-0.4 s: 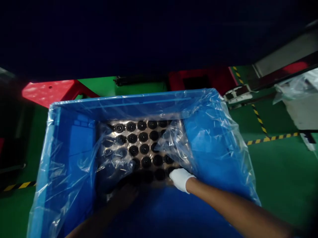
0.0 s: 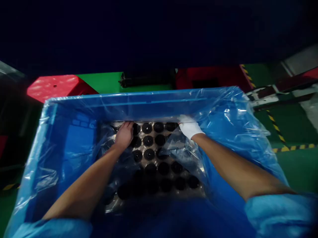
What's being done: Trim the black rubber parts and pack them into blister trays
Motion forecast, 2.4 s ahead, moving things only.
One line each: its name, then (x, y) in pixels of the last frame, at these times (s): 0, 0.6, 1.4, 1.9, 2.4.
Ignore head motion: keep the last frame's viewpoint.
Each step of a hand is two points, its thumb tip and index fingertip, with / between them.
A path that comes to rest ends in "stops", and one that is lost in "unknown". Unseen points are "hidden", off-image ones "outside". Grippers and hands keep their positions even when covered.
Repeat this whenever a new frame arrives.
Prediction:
left hand: (133, 128)/(134, 122) (138, 123)/(136, 125) (116, 134)/(109, 128) (113, 136)/(109, 135) (115, 131)/(113, 123)
right hand: (179, 121)/(178, 117) (171, 121)/(175, 121) (183, 132)/(187, 127) (183, 133)/(186, 131) (178, 129)/(181, 120)

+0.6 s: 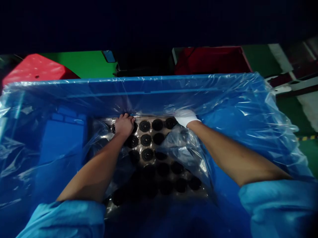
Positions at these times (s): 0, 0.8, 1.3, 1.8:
left hand: (136, 119)/(133, 121) (110, 132)/(101, 125) (107, 135)/(103, 133) (108, 129)/(107, 120)
right hand: (172, 117)/(176, 117) (185, 128)/(190, 123) (186, 130)/(189, 128) (180, 126)/(183, 116)

